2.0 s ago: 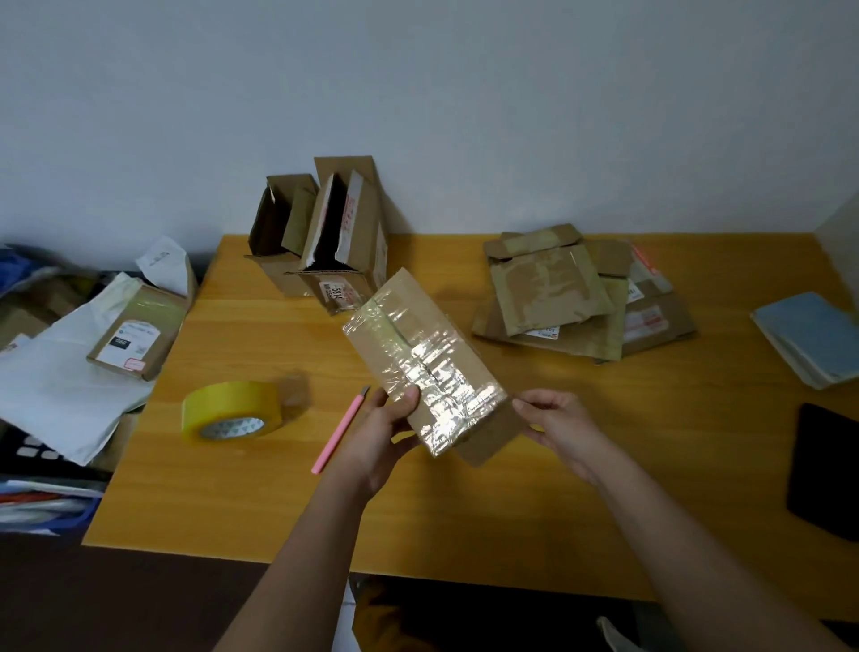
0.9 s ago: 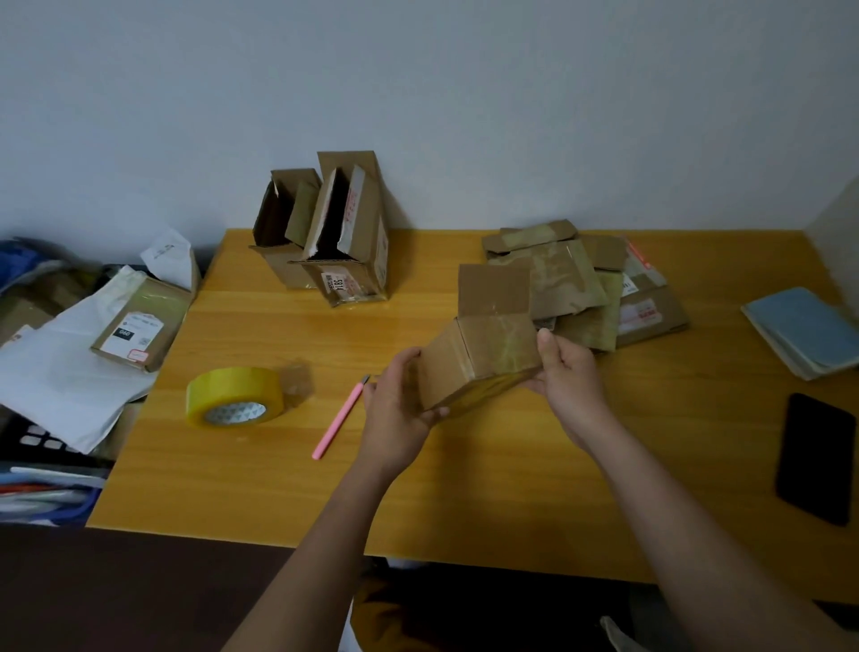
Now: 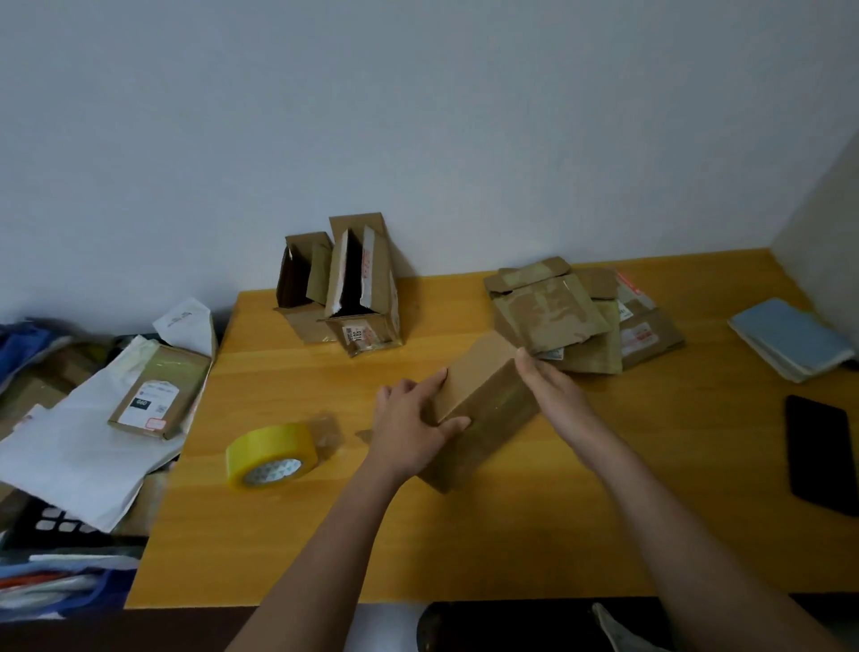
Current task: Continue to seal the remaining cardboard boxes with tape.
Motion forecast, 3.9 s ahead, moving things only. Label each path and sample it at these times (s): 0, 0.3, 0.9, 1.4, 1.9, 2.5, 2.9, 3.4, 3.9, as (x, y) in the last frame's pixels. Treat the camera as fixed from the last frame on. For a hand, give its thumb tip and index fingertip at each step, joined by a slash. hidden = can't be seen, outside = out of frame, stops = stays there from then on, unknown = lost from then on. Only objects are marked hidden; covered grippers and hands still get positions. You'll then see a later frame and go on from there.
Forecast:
narrow cardboard box with barcode label: (476, 407) (491, 387) (455, 377) (477, 307) (436, 312) (425, 302) stops
small tape-covered cardboard box: (546, 307) (546, 307) (546, 307) (546, 307) (546, 307) (541, 300) (549, 304) (531, 350) (497, 432)
left hand: (464, 410)/(441, 357) (457, 421)/(479, 355) (449, 383)/(433, 372) (466, 333)/(439, 315) (430, 347)/(431, 365) (393, 353)/(409, 348) (438, 371)/(450, 372) (487, 316)/(483, 335) (472, 429)/(451, 372)
right hand: (518, 346)/(515, 352) (548, 339)/(544, 363) (521, 424)/(528, 401) (508, 372)/(508, 355) (457, 345)/(466, 331) (493, 340)/(527, 304) (549, 347)/(549, 320) (572, 376)/(569, 349) (562, 451)/(551, 422)

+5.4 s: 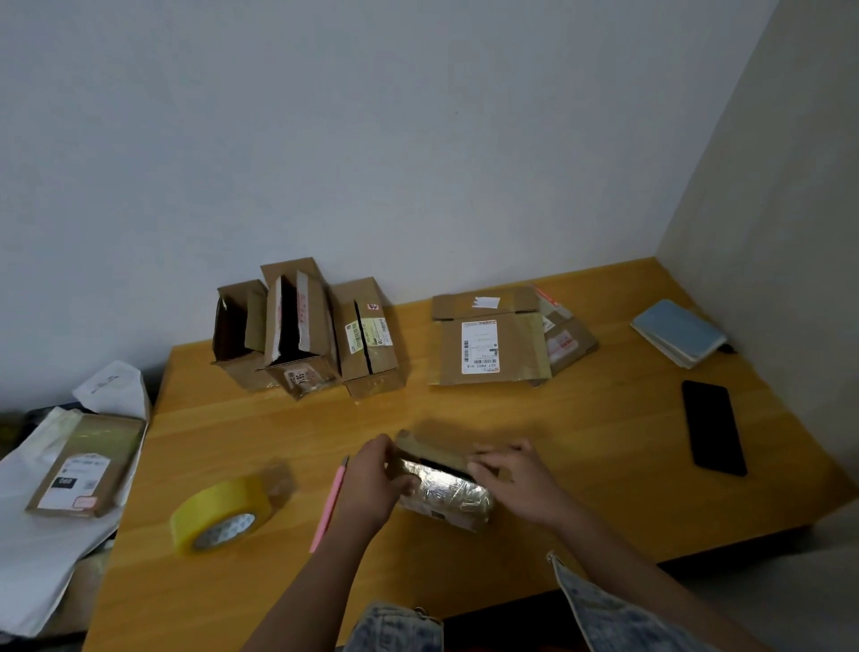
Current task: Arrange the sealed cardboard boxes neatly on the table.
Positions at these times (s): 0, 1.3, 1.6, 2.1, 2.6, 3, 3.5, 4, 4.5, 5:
small tape-covered cardboard box: (444, 481) (436, 471) (453, 466) (449, 469) (447, 465) (447, 466) (449, 464) (467, 462) stops
yellow tape roll: (221, 514) (221, 514) (221, 514) (221, 514) (221, 514) (221, 514) (221, 514) (221, 514) (236, 502) (230, 512)
left hand: (417, 480)/(401, 460) (414, 484)/(393, 453) (426, 476)/(405, 444) (419, 485)/(397, 457) (412, 479)/(398, 445) (410, 496)/(402, 464) (413, 489)/(400, 447) (260, 506)/(257, 483) (216, 486)/(206, 472) (209, 505)/(207, 508)
right hand: (468, 465)/(461, 453) (483, 469)/(460, 434) (499, 464)/(475, 427) (494, 467)/(472, 429) (487, 438)/(468, 414) (480, 460)/(476, 424) (483, 449)/(465, 422) (376, 433)/(357, 416) (295, 486)/(286, 474) (285, 498)/(276, 498)

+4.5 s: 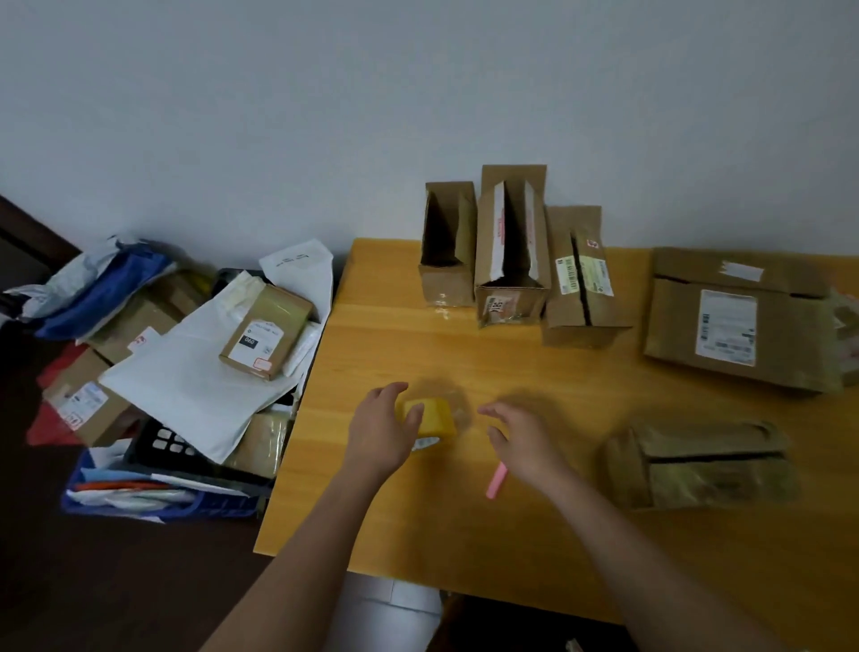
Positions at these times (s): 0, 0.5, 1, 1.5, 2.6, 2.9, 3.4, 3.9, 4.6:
yellow tape roll: (424, 421) (415, 429) (410, 439) (464, 429) (594, 474) (604, 467) (584, 481) (594, 490) (578, 503)
left hand: (419, 401)/(403, 381) (408, 418)/(398, 417) (402, 436)/(398, 441) (475, 402)/(437, 431) (682, 430)/(612, 426) (659, 452)/(620, 468) (700, 448)/(624, 452) (696, 449)/(623, 444) (657, 456)/(607, 471)
right hand: (490, 426)/(477, 408) (458, 428)/(447, 424) (462, 415)/(462, 418) (540, 390)/(539, 382) (802, 429)/(809, 433) (817, 435)/(823, 411) outside outside (800, 440)/(807, 439)

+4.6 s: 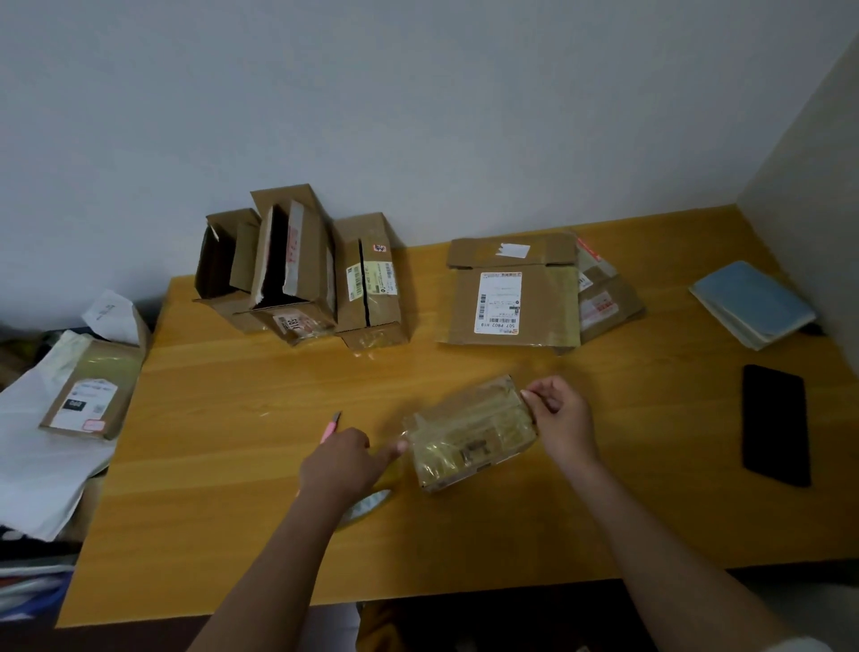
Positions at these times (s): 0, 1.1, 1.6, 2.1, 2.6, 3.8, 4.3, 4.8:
small tape-covered cardboard box: (470, 433) (477, 437) (470, 430) (465, 419) (457, 416) (472, 410) (470, 408) (478, 396)
yellow tape roll: (360, 495) (386, 507) (401, 508) (406, 506) (403, 506) (410, 490) (399, 513) (376, 522)
left hand: (403, 437)/(364, 461) (417, 446)/(382, 466) (419, 449)/(382, 468) (417, 445)/(383, 477) (410, 463)/(400, 471) (424, 449)/(398, 457) (423, 476)/(406, 491) (365, 469)/(363, 494)
right hand: (525, 394)/(526, 393) (517, 388)/(507, 394) (498, 387)/(499, 384) (442, 415)/(504, 348) (421, 440)/(470, 358) (431, 447)/(486, 355) (430, 442)/(482, 352) (395, 440)/(413, 373)

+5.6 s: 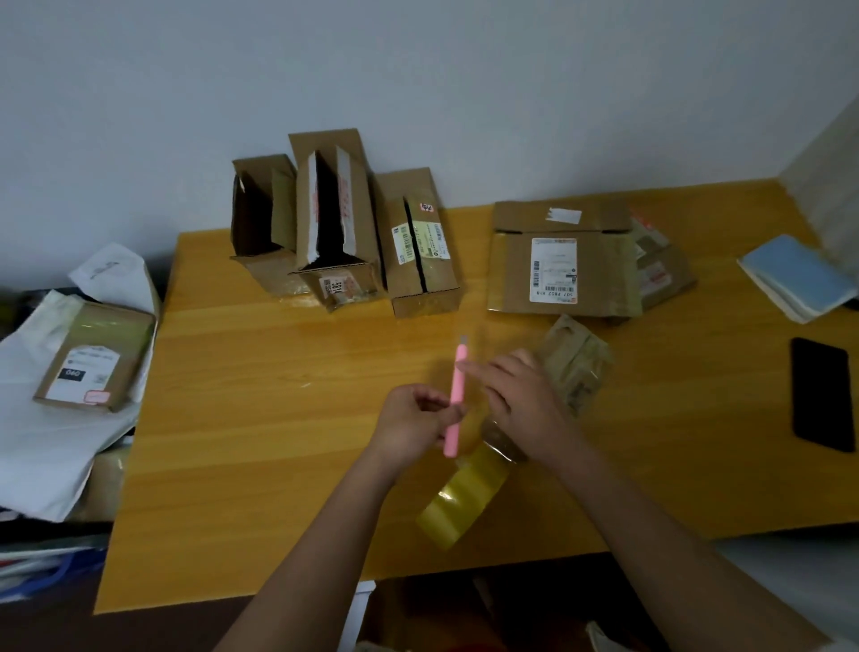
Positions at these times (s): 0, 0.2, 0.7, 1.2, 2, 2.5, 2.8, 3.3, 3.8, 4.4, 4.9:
small tape-covered cardboard box: (566, 371) (566, 371) (551, 381) (546, 378) (533, 382) stops
yellow tape roll: (463, 497) (463, 497) (480, 501) (476, 499) (464, 509) (462, 507) (464, 505) (457, 517) (439, 539) (336, 461) (245, 440)
pink utility knife: (456, 397) (515, 388) (552, 402) (551, 395) (576, 422) (547, 455) (571, 435) (539, 451) (482, 442) (411, 419) (364, 404)
left hand: (461, 409)/(451, 409) (505, 396)/(498, 408) (503, 449)/(488, 434) (509, 446)/(492, 441) (468, 440)/(470, 448) (466, 437)/(468, 449) (465, 435)/(465, 445) (450, 436)/(450, 450) (429, 456)/(433, 473) (348, 515)/(317, 445) (263, 469)/(260, 418)
right hand: (487, 388)/(462, 358) (517, 383)/(505, 365) (522, 442)/(526, 394) (523, 433)/(520, 384) (537, 418)/(543, 428) (518, 451)/(525, 457) (531, 438)/(543, 444) (509, 451)/(523, 459) (444, 459)/(460, 442) (377, 430)/(394, 417) (334, 410)/(350, 400)

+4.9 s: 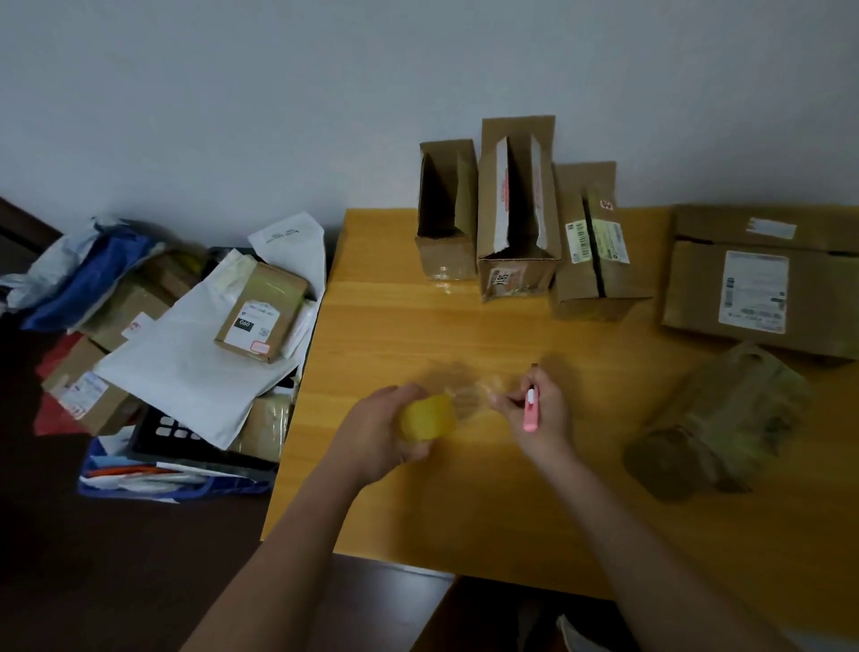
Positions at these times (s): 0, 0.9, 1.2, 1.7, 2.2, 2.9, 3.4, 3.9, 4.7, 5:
small tape-covered cardboard box: (722, 419) (722, 419) (722, 419) (726, 430) (686, 432) (674, 426) (681, 426) (670, 445) stops
yellow tape roll: (421, 418) (468, 392) (474, 405) stops
pink utility knife: (532, 405) (548, 381) (590, 376) (794, 469) (792, 511) (740, 512) (769, 514) (745, 437) (737, 444) (739, 444)
left hand: (432, 449)/(430, 398) (490, 414)/(470, 365) (503, 411)/(480, 355) (703, 467)/(720, 425) (651, 479)/(686, 462) (685, 501)/(687, 465) (667, 486)/(686, 468) (693, 458)/(670, 411) (680, 381)/(668, 380) (665, 371)/(670, 381)
right hand: (496, 403)/(521, 398) (518, 396)/(553, 364) (566, 379)/(582, 370) (775, 486)/(777, 451) (751, 496)/(722, 497) (719, 505)/(703, 452) (729, 504)/(714, 478) (713, 470)/(717, 388) (699, 467)/(700, 404) (699, 465)/(705, 392)

